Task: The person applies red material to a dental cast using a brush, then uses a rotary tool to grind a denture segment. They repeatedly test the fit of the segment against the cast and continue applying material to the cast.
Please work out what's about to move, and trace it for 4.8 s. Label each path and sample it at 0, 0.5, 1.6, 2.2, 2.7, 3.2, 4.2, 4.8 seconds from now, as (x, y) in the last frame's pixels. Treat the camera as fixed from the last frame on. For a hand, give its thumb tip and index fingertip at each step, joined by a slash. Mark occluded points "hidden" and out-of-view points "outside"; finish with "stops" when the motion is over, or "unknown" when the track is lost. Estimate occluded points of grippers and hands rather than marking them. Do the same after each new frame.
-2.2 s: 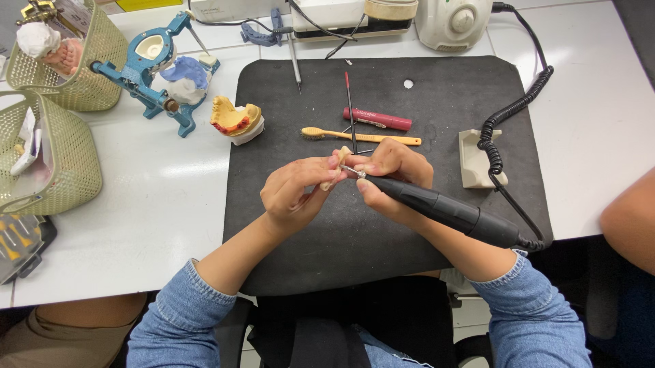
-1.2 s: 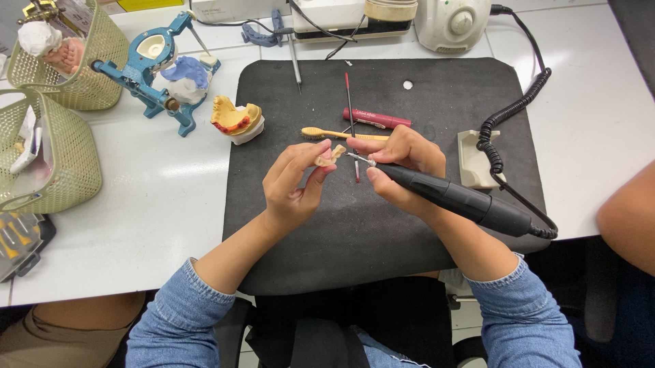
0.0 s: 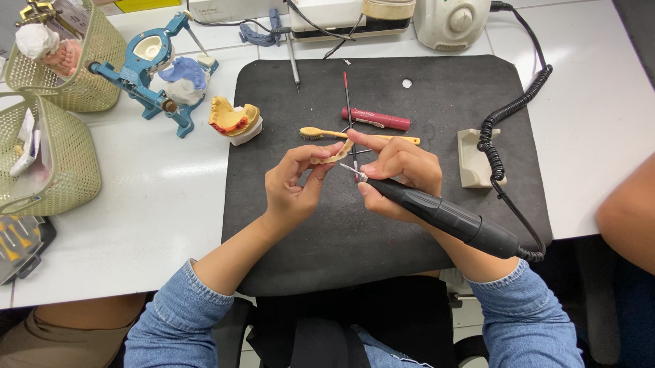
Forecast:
black rotary handpiece: (442, 216) (436, 222) (420, 229) (420, 229) (424, 228) (422, 229) (420, 230) (431, 224)
left hand: (328, 163)/(325, 150) (334, 162)/(333, 154) (332, 166)/(334, 159) stops
right hand: (361, 184)/(373, 178) (358, 191)/(370, 182) (345, 191)/(354, 186) (346, 193)/(353, 189) (350, 191)/(358, 187) stops

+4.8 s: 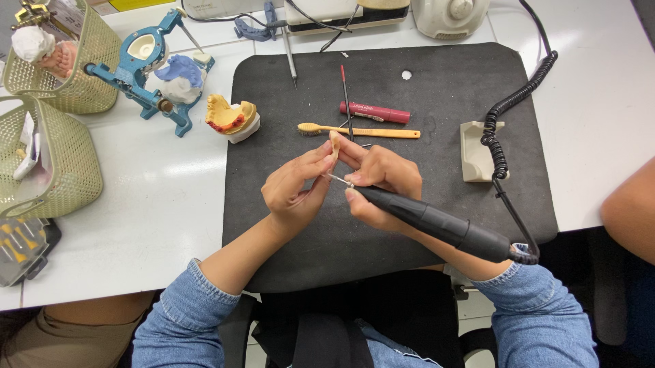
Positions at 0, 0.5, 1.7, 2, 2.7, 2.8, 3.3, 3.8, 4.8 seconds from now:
black rotary handpiece: (432, 221) (426, 221) (438, 205) (436, 206) (449, 197) (449, 198) (435, 214) (425, 218) (455, 195)
right hand: (350, 188)/(357, 186) (348, 182)/(356, 180) (351, 177)/(360, 174) (350, 175)/(360, 172) (364, 165)/(376, 161) (363, 162)/(376, 160) (355, 166)/(369, 162) (352, 168)/(367, 167) (372, 155)/(382, 155)

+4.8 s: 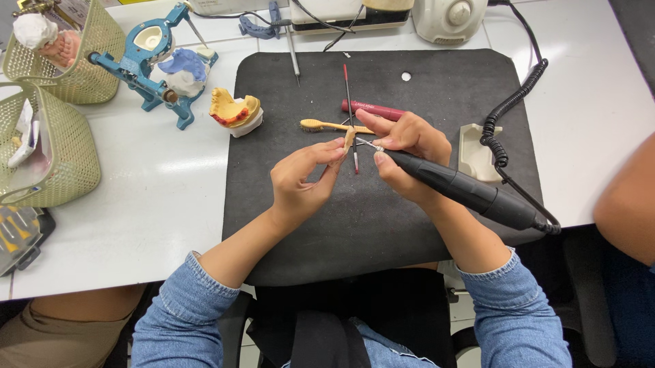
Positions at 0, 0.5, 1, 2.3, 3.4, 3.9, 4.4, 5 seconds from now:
beige denture segment: (348, 139) (347, 137) (329, 121) (221, 99) hidden hidden hidden (319, 110)
black rotary handpiece: (458, 187) (456, 185) (514, 102) (485, 123) (486, 141) stops
yellow dental cast on white base: (236, 111) (236, 111) (236, 111) (236, 111) (240, 113) (233, 108) (307, 118) (321, 129)
left hand: (342, 156)/(339, 151) (339, 152)/(337, 142) (323, 136)/(325, 121) (222, 105)/(214, 87) (238, 127)/(238, 116) (261, 120)/(195, 67) (327, 130)/(289, 61) (313, 151)/(309, 100)
right hand: (378, 150)/(388, 149) (376, 147)/(389, 146) (426, 100)/(441, 120) (476, 166)/(491, 161) (425, 225)/(430, 213) (402, 237)/(402, 224) (314, 148)/(308, 94) (326, 150)/(325, 104)

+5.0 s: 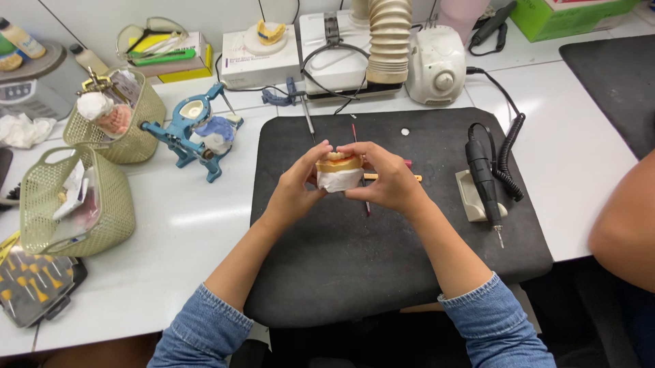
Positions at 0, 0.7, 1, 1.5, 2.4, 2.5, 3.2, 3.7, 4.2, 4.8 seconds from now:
beige denture segment: (337, 156) (337, 154) (333, 157) (331, 155) (325, 160) (321, 161) (326, 163) (325, 185) (325, 184) (329, 172)
yellow dental cast on white base: (339, 172) (333, 172) (332, 174) (333, 175) (308, 166) (305, 162) (305, 165) (301, 180) (301, 178) (305, 170)
left hand: (330, 192)/(328, 148) (333, 183)/(324, 153) (332, 187)/(326, 151) (339, 193)/(324, 152) (303, 155)/(289, 138) (297, 149)/(295, 138) (325, 170)/(311, 141) (311, 184)/(302, 146) (313, 187)/(303, 149) (307, 162)/(298, 148)
right hand: (344, 190)/(343, 151) (345, 183)/(342, 144) (346, 188)/(339, 147) (347, 196)/(337, 153) (328, 190)/(328, 158) (331, 181)/(325, 162) (332, 178)/(324, 174) (329, 199)/(326, 197) (329, 198)/(326, 196) (332, 187)/(329, 181)

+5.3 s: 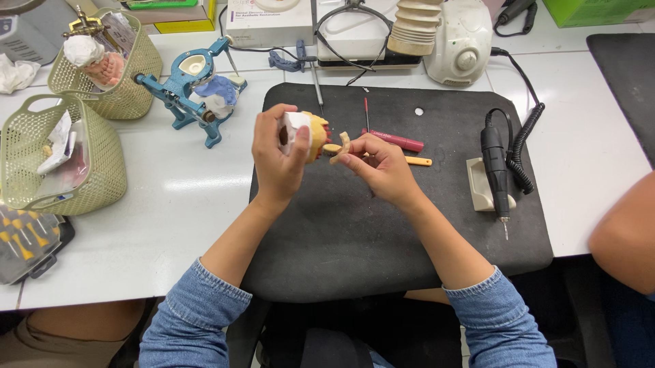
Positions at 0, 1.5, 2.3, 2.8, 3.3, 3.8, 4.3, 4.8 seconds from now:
beige denture segment: (343, 145) (327, 199) stops
yellow dental cast on white base: (305, 136) (288, 130) (295, 130) (306, 141) (321, 169) (316, 169) stops
dark red tube: (388, 139) (388, 139) (379, 136) (410, 120) (394, 132) (359, 151) (347, 160) (328, 144)
red cap with applicator wand: (417, 146) (417, 146) hidden hidden (428, 117) (393, 144) (373, 144) (352, 144)
left hand: (303, 128)/(293, 112) (254, 111)/(295, 115) (268, 111)/(305, 114) (288, 121)/(317, 130) (306, 133)/(307, 147) (330, 157)/(326, 129) (346, 170)/(340, 157) (327, 153)/(324, 138)
right hand: (344, 158)/(340, 156) (344, 168)/(354, 165) (388, 143)/(387, 130) (395, 119)/(409, 110) (407, 106)/(416, 120) (370, 138)/(381, 145) (366, 137)/(365, 163) (350, 150)/(349, 136)

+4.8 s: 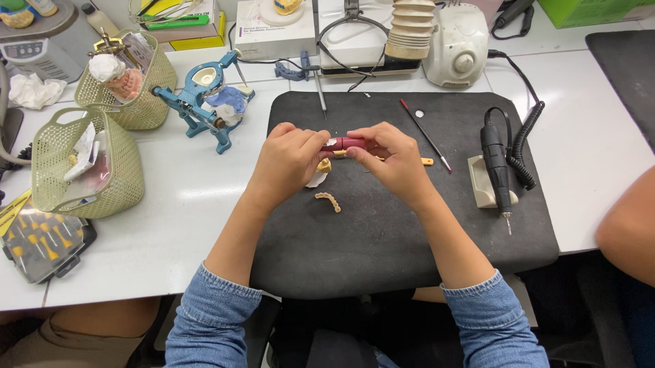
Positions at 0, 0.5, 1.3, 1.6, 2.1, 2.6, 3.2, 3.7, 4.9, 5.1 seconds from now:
yellow dental cast on white base: (319, 171) (319, 171) (319, 171) (319, 171) (322, 159) stops
dark red tube: (331, 144) (329, 142) (285, 128) (286, 133) stops
red cap with applicator wand: (354, 144) (354, 142) (386, 102) (391, 116) (392, 116) (360, 132) (353, 130) stops
left hand: (330, 153)/(327, 138) (324, 147)/(324, 132) (293, 137)/(277, 129) (288, 120)/(275, 138) (329, 170)/(307, 150) stops
right hand: (351, 150)/(351, 136) (358, 145)/(350, 138) (414, 108)/(403, 104) (423, 105)/(411, 100) (412, 106)/(409, 100) (370, 128)/(372, 119) (374, 119)/(371, 117) stops

